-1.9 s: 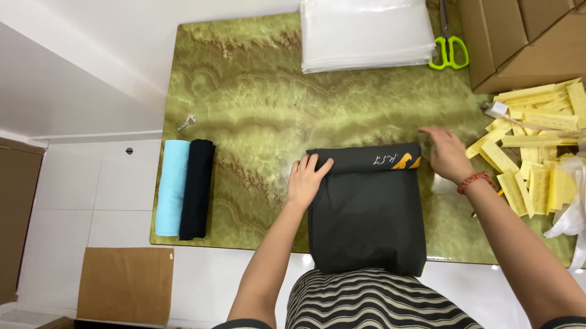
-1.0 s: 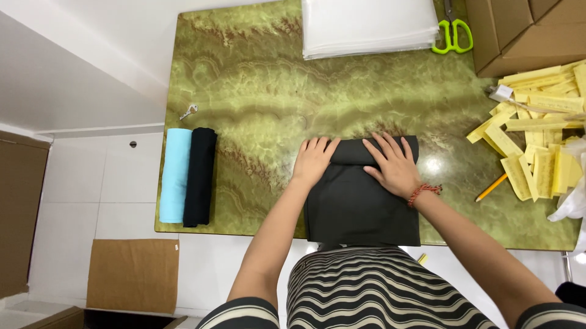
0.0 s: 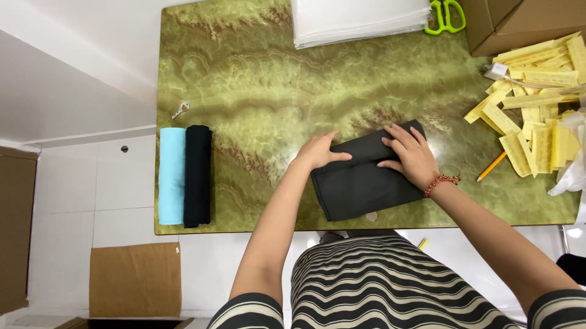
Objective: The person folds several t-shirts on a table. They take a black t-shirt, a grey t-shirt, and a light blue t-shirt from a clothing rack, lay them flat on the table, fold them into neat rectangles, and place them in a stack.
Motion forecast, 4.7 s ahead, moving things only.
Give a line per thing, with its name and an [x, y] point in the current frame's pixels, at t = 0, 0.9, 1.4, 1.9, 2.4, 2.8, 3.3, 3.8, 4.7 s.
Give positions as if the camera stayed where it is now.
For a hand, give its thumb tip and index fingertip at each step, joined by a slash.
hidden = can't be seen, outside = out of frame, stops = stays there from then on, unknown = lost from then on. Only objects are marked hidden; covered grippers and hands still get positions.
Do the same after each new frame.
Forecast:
dark charcoal t-shirt: [368, 171] [354, 161] [354, 166] [325, 151] [304, 154] [228, 159] [218, 170] [222, 170] hidden
left hand: [352, 160]/[339, 134] [341, 170]/[330, 145] [336, 176]/[326, 154] [313, 173]/[302, 145] [297, 173]/[301, 157] [236, 190]/[222, 172] [251, 190]/[248, 172] [331, 175]/[331, 155] [505, 247]/[522, 228]
right hand: [378, 163]/[384, 141] [372, 154]/[362, 139] [362, 166]/[363, 133] [344, 160]/[332, 131] [326, 162]/[320, 133] [313, 166]/[310, 134] [315, 166]/[313, 137] [365, 176]/[372, 152] [585, 301]/outside

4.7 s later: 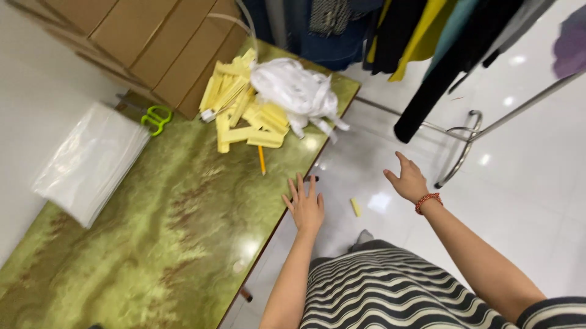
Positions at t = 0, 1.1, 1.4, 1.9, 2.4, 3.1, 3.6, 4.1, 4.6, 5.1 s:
left hand: [319, 194]/[313, 175] outside outside outside outside outside unknown
right hand: [383, 169]/[396, 152] outside outside outside outside outside outside outside outside outside

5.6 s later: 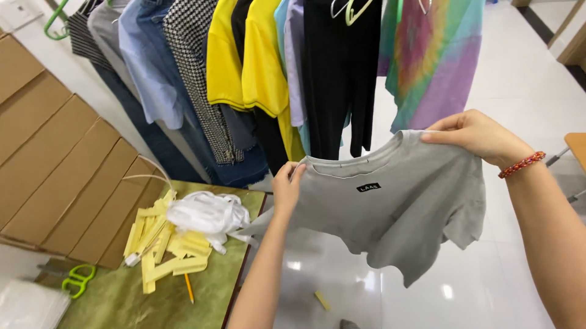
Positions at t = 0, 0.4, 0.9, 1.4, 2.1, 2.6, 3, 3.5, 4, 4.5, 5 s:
light grey t-shirt: [385, 201] [366, 255] outside outside outside outside outside outside outside outside outside
left hand: [302, 166]/[301, 172] [290, 238]/[290, 249] outside outside outside outside outside outside outside outside outside
right hand: [422, 137]/[421, 148] [405, 185]/[414, 199] outside outside outside outside outside outside [310, 318]/[313, 293] [315, 267]/[317, 257] [287, 272]/[295, 270]

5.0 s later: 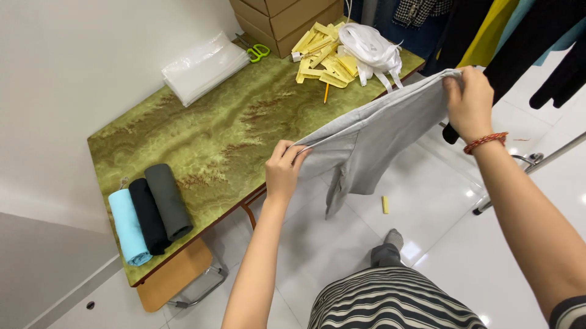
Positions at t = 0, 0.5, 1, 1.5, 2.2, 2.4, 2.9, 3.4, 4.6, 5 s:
light grey t-shirt: [380, 137] [314, 157] [249, 108] [258, 108] [267, 115] [261, 112] [264, 115] [257, 113] [274, 120] [276, 128]
left hand: [308, 149]/[304, 150] [226, 175]/[223, 180] [157, 128]/[160, 131] [181, 113]/[184, 120] [200, 117]/[188, 127] [209, 124]/[199, 121] [220, 133]/[216, 129] [218, 118]/[198, 112] [239, 117]/[231, 123] [237, 103]/[233, 102]
right hand: [448, 79]/[455, 82] [345, 78]/[343, 74] [253, 37]/[254, 34] [246, 48]/[251, 47] [264, 84]/[267, 78] [252, 81]/[246, 76] [234, 121]/[227, 109] [205, 118]/[221, 116] [280, 84]/[283, 77] [275, 86]/[271, 80]

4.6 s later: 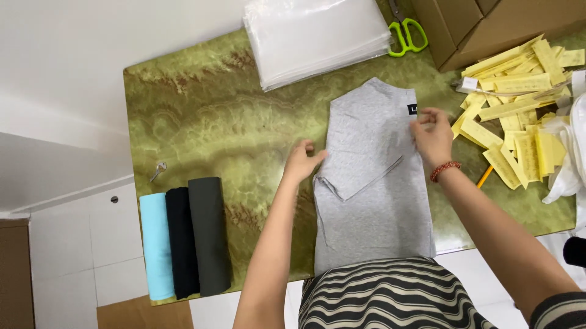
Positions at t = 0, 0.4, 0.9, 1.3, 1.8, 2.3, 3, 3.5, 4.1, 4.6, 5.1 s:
light grey t-shirt: [374, 178] [368, 180] [369, 174] [371, 181] [376, 188] [373, 194] [372, 201] [372, 206] [370, 207] [371, 213] [366, 215]
left hand: [329, 153]/[312, 144] [332, 116]/[325, 104] [332, 111]/[341, 107] [329, 128]/[332, 123] [349, 130]/[341, 118] [339, 145]/[342, 139] [337, 149]/[341, 140] [338, 167]/[340, 167] [336, 171]/[334, 155] [337, 190]/[335, 185] [326, 188]/[323, 172]
right hand: [409, 126]/[419, 113] [396, 110]/[395, 92] [401, 106]/[405, 95] [421, 118]/[408, 112] [406, 123]/[410, 109] [415, 141]/[411, 132] [407, 147]/[408, 132] [405, 157]/[403, 138] [394, 166]/[397, 150] [394, 186]/[400, 174] [398, 179]/[399, 162]

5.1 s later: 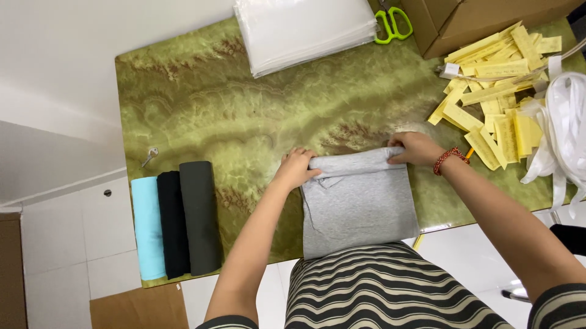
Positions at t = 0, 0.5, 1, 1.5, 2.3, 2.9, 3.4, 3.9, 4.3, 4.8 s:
light grey t-shirt: [358, 199] [356, 190] [355, 194] [352, 197] [347, 185] [350, 194] [341, 180] [344, 189] [337, 182] [337, 188]
left hand: [319, 173]/[315, 158] [310, 158]/[310, 156] [313, 164]/[311, 152] [308, 162]/[311, 161] [299, 155]/[306, 142] [304, 177]/[305, 161] [316, 170]/[308, 146] [331, 184]/[317, 159] [326, 178]/[313, 156] [317, 182]/[319, 166]
right hand: [389, 163]/[391, 147] [383, 135]/[385, 132] [371, 149]/[371, 129] [364, 162]/[364, 148] [347, 144]/[342, 130] [340, 162]/[342, 139] [338, 156]/[325, 141] [335, 178]/[330, 154] [330, 173]/[328, 157] [333, 184]/[331, 160]

